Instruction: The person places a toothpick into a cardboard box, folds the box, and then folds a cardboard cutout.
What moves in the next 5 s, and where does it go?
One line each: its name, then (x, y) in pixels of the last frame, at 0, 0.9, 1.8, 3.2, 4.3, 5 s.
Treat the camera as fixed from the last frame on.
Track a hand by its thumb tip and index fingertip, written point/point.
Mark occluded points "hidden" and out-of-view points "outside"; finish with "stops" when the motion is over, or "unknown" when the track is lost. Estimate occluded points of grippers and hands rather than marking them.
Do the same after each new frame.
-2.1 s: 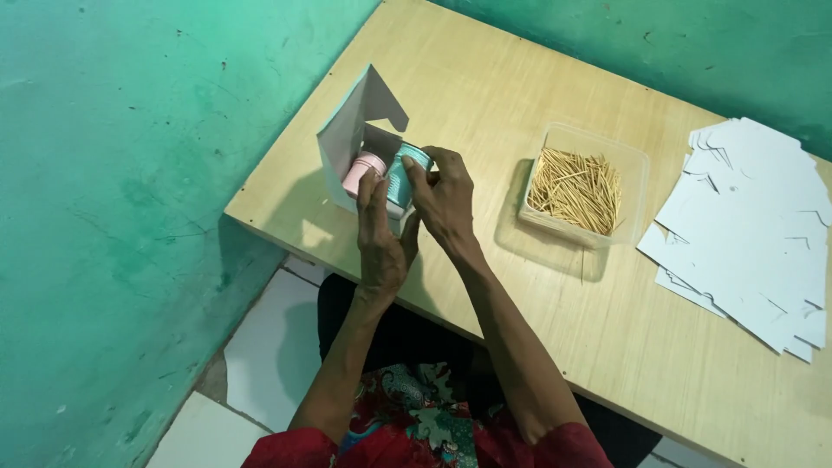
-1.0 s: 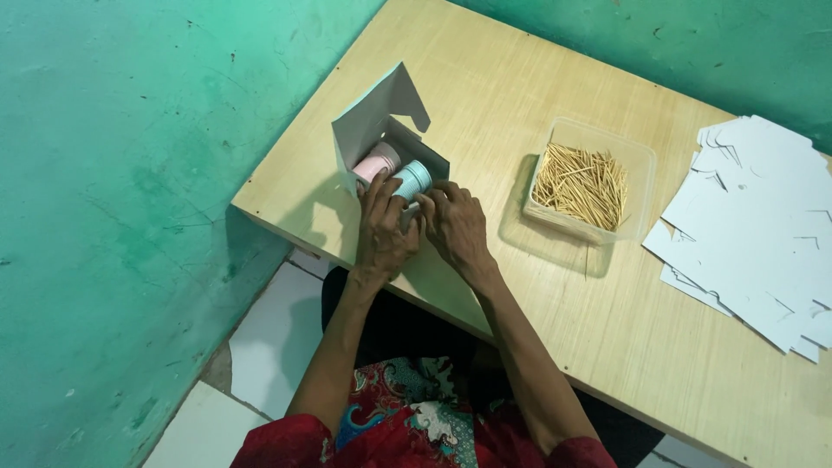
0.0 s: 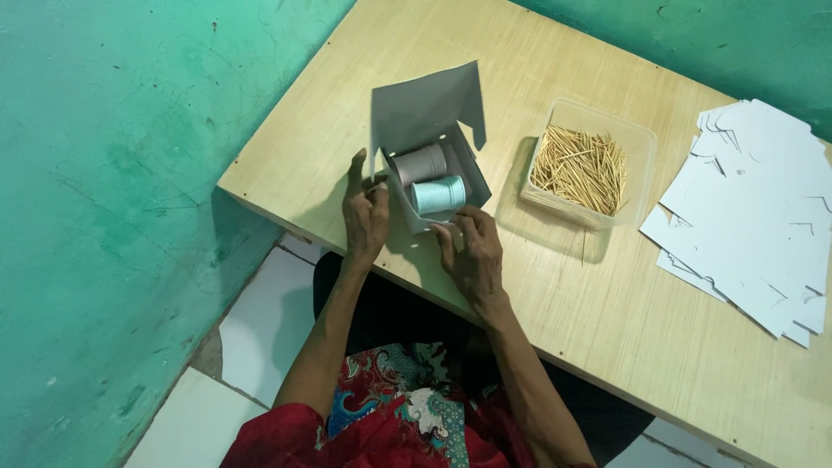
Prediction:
white cardboard box: (428, 156) (450, 155) (463, 162) (476, 169) (456, 163) (465, 152)
light blue toothpick holder: (438, 195) (458, 184) hidden hidden hidden hidden
left hand: (382, 169)/(387, 186) (395, 189)/(391, 150) (422, 196)/(407, 175) (464, 196)/(460, 150) (432, 180)/(394, 144) (418, 145)/(396, 137)
right hand: (433, 224)/(449, 224) (387, 198)/(416, 164) (452, 198)/(458, 200) (506, 223)/(525, 206) (510, 192)/(530, 168) (490, 210)/(507, 186)

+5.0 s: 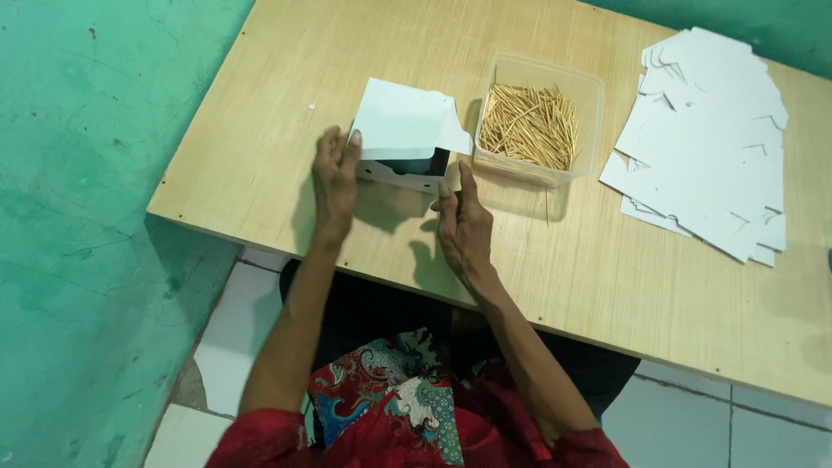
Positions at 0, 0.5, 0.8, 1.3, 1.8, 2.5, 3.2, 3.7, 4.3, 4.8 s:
left hand: (356, 135)/(335, 128) (335, 110)/(320, 97) (397, 187)/(393, 177) (399, 178)/(398, 171) (397, 175)/(398, 174) (395, 182)/(398, 179) (374, 188)/(376, 181) (342, 139)/(358, 119) (375, 168)/(378, 145) (375, 163)/(375, 147)
right hand: (444, 190)/(458, 162) (425, 222)/(417, 209) (433, 178)/(442, 167) (434, 170)/(435, 160) (430, 165)/(432, 156) (443, 172)/(447, 166) (433, 184)/(424, 159) (403, 193)/(411, 154) (418, 191)/(425, 155) (407, 190)/(423, 163)

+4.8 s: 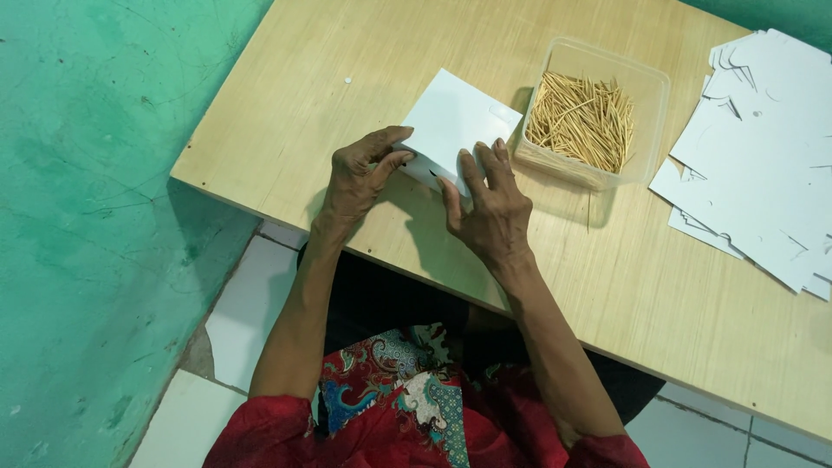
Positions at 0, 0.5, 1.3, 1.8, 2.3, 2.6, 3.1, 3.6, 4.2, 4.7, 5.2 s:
white cardboard box: (456, 133) (465, 129) (467, 130) (468, 126) (470, 129) stops
left hand: (409, 150)/(410, 133) (416, 166)/(416, 141) (422, 167)/(419, 150) (424, 175)/(410, 132) (439, 175)/(446, 145) (468, 181)/(465, 152) (476, 179)/(481, 161) (474, 172)/(476, 159) (474, 170)/(479, 157) (473, 178)/(485, 163) (482, 186)/(485, 186)
right hand: (441, 182)/(460, 156) (431, 166)/(446, 149) (456, 165)/(433, 142) (462, 172)/(430, 148) (466, 177)/(446, 157) (489, 191)/(486, 172) (494, 185)/(491, 172) (495, 195)/(485, 185) (495, 195)/(482, 179) (514, 186)/(511, 167) (515, 183)/(510, 169)

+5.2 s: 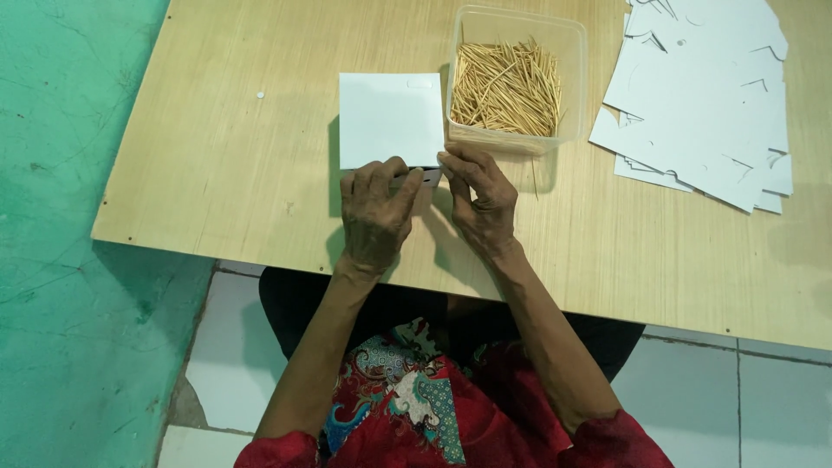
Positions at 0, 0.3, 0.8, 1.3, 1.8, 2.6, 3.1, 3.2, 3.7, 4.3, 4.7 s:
white cardboard box: (391, 127) (387, 126) (389, 126) (375, 144) (362, 151) (361, 151) (348, 153) (341, 152) (342, 152) (353, 154) (353, 151)
left hand: (416, 177)/(419, 177) (403, 161)/(375, 109) (323, 95)/(334, 64) (316, 125)/(310, 132) (321, 153)/(312, 113) (326, 164)/(317, 125) (292, 137)/(277, 98) (276, 150)/(258, 109) (330, 178)/(292, 139) (325, 179)/(284, 132) (354, 219)/(310, 183)
right hand: (448, 167)/(438, 154) (426, 178)/(429, 135) (413, 186)/(412, 147) (411, 200)/(443, 142) (378, 224)/(393, 152) (383, 222)/(409, 134) (392, 216)/(405, 151) (391, 211)/(401, 146) (400, 194)/(390, 154) (401, 194)/(446, 130) (417, 190)/(425, 145)

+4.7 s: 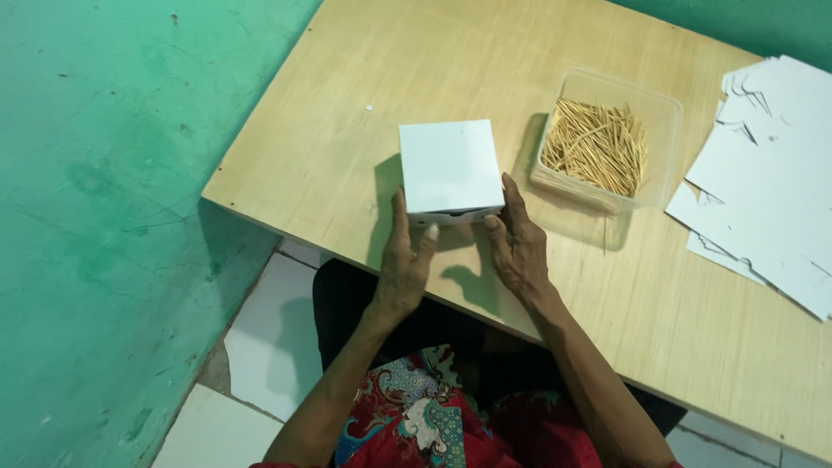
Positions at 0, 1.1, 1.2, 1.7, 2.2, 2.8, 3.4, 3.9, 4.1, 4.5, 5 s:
white cardboard box: (450, 172) (370, 171) (352, 170) (283, 165) (256, 166) (245, 165) (249, 171) stops
clear plastic tub of toothpicks: (602, 144) (602, 144) (602, 144) (602, 144) (602, 144) (602, 144) (602, 144) (602, 144) (602, 146) (616, 106) (638, 36)
left hand: (435, 231)/(399, 191) (399, 253)/(359, 226) (387, 247)/(343, 221) (321, 231)/(270, 213) (298, 231)/(246, 216) (291, 228)/(238, 218) (384, 239)/(328, 209) (537, 229)/(512, 156) (546, 210)/(551, 148) (564, 150)/(566, 98) (570, 142)/(569, 105)
right hand: (493, 220)/(508, 181) (407, 173)/(412, 145) (388, 169)/(392, 139) (300, 155)/(309, 125) (275, 154)/(283, 124) (267, 154)/(275, 122) (370, 175)/(385, 141) (600, 251)/(675, 231) (600, 218)/(688, 192) (614, 158)/(639, 152) (636, 85)/(661, 77)

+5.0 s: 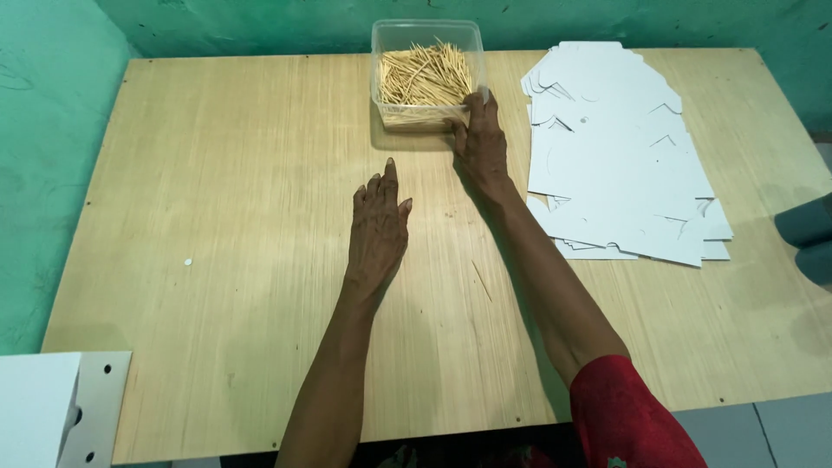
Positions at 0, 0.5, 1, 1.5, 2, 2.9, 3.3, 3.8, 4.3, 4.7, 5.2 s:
clear plastic tub of toothpicks: (425, 75) (425, 66) (422, 56) (423, 55) (435, 51) stops
flat white cardboard cutout: (610, 148) (610, 148) (610, 148) (610, 148) (610, 148) (610, 148) (610, 133) (596, 129) (601, 119) (604, 124) (599, 131)
left hand: (410, 200)/(392, 164) (407, 160)/(395, 118) (407, 122)/(406, 86) (412, 126)/(410, 85) (455, 150)/(434, 114) (621, 250)/(584, 208) (606, 229)/(568, 225) (617, 232)/(578, 178) (603, 225)/(553, 192) (582, 214)/(555, 196) (546, 212)/(541, 202)
right hand: (447, 118)/(463, 104) (455, 104)/(461, 86) (455, 81)/(459, 67) (440, 93)/(483, 43) (467, 142)/(502, 86) (639, 214)/(659, 196) (615, 237)/(639, 188) (618, 211)/(634, 187) (643, 218)/(639, 188) (631, 221)/(618, 208) (611, 226)/(608, 218)

